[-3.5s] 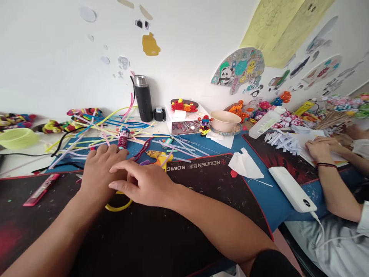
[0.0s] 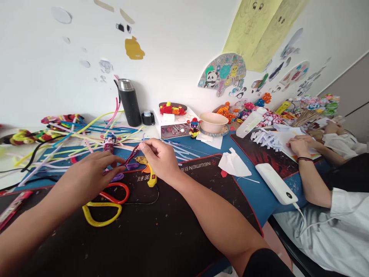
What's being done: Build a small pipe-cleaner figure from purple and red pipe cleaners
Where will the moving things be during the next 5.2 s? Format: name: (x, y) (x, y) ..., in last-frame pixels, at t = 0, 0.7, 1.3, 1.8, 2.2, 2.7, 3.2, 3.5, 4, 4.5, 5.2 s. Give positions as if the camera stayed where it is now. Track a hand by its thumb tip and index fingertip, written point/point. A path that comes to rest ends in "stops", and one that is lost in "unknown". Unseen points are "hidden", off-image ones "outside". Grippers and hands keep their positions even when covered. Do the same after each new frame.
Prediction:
dark red pipe cleaner: (133, 154) (132, 154) (136, 146) stops
small purple pipe-cleaner piece: (133, 165) (128, 154) (125, 160) (123, 162) (123, 161) (126, 159) (124, 158) (121, 158) (122, 161) stops
left hand: (120, 165)/(122, 166) (129, 160)/(122, 159) (130, 161)/(127, 162) (131, 163)/(122, 161) (128, 161)/(122, 158) (128, 160)/(122, 157) (126, 158)/(121, 155) (124, 157)/(119, 153) (124, 160)/(121, 156) (124, 160)/(122, 161) (129, 162)/(125, 162)
right hand: (138, 143)/(138, 150) (133, 149)/(133, 153) (125, 158)/(127, 161) (123, 155)/(131, 164) (123, 151)/(133, 161) (125, 151)/(136, 161) (123, 152)/(134, 162) (124, 152)/(131, 160) (122, 157)/(132, 162) (123, 157)/(126, 162) (126, 160)/(126, 165)

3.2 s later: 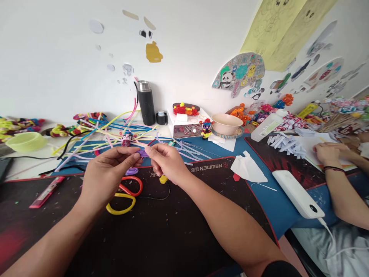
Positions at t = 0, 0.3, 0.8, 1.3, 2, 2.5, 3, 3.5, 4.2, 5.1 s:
dark red pipe cleaner: (152, 142) (151, 143) (150, 143) (150, 143) (149, 144) (148, 146) (147, 147) (148, 147) (133, 162) (129, 163)
small purple pipe-cleaner piece: (142, 153) (140, 153) (140, 155) (140, 156) (141, 156) (139, 159) (151, 169) (147, 168) (142, 170) (142, 170)
left hand: (143, 153)/(138, 150) (141, 153)/(136, 149) (141, 155)/(138, 151) (142, 155)/(139, 156) (145, 157)/(142, 158) (142, 161)/(141, 159) (149, 169)/(148, 170) (145, 166)/(145, 168) (115, 155)/(115, 158) (119, 154)/(120, 156)
right hand: (141, 147)/(150, 158) (142, 147)/(147, 156) (139, 152)/(147, 158) (140, 153)/(142, 158) (142, 155)/(142, 160) (141, 157)/(142, 164) (147, 148)/(147, 156) (144, 150)/(145, 157) (157, 136)/(157, 144) (151, 146)/(151, 152)

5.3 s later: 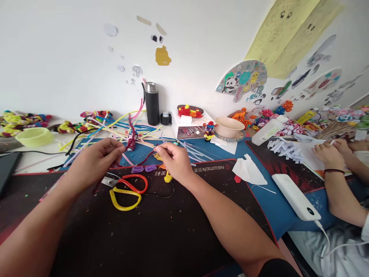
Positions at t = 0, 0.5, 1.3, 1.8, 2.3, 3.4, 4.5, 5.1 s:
dark red pipe cleaner: (130, 146) (116, 178) (116, 155) (119, 184) (137, 177) (131, 201) (73, 225) (76, 225)
left hand: (127, 148)/(122, 153) (143, 161)/(141, 160) (115, 149)/(118, 149) (132, 148)/(125, 155) (148, 162)/(142, 167) (151, 172)/(148, 185) (168, 176)/(166, 185) (171, 181)/(169, 192)
right hand: (156, 148)/(155, 152) (143, 162)/(142, 160) (126, 186)/(135, 188) (133, 168)/(135, 176) (149, 149)/(149, 155) (143, 156)/(143, 163) (175, 164)/(175, 173) (172, 161)/(171, 173)

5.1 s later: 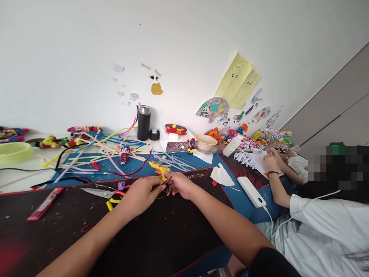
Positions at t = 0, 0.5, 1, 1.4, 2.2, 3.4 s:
dark red pipe cleaner: (88, 229) (135, 192) (125, 191) (124, 180) (128, 202) (127, 183)
yellow hot glue gun: (161, 170) (164, 170) (168, 168) (169, 168) (165, 168) (157, 151)
left hand: (167, 185)/(165, 194) (150, 168)/(145, 174) (143, 165)/(137, 169) (133, 152)/(131, 158) (146, 176)/(145, 181) (130, 156)/(129, 162)
right hand: (163, 171)/(163, 182) (162, 174)/(162, 181) (165, 173)/(165, 180) (166, 173)/(166, 181) (161, 174)/(161, 181) (156, 155)/(153, 166)

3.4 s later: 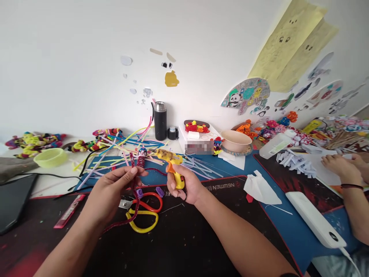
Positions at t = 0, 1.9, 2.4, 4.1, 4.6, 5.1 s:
dark red pipe cleaner: (137, 202) (141, 214) stops
yellow hot glue gun: (172, 161) (175, 165) (174, 165) (171, 167) stops
left hand: (139, 169)/(141, 173) (153, 174)/(151, 177) stops
right hand: (171, 165)/(168, 178) (169, 168)/(169, 181) (167, 169)/(169, 183) (164, 172)/(170, 188) (163, 174)/(171, 190) (163, 174)/(171, 194)

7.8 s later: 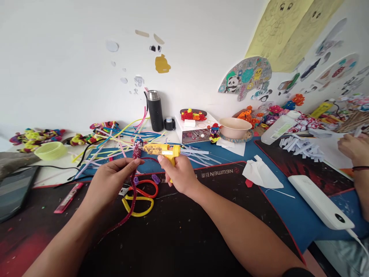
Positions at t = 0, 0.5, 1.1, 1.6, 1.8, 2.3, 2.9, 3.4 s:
yellow hot glue gun: (165, 151) (163, 151) (164, 151) (165, 151) (164, 152) (161, 154) (160, 155) (158, 157)
right hand: (157, 155)/(164, 173) (155, 158)/(159, 170) (156, 156)/(163, 171) (156, 156)/(164, 172) (155, 156)/(164, 172) (153, 159)/(163, 176) (152, 161)/(163, 178) (150, 164)/(160, 178)

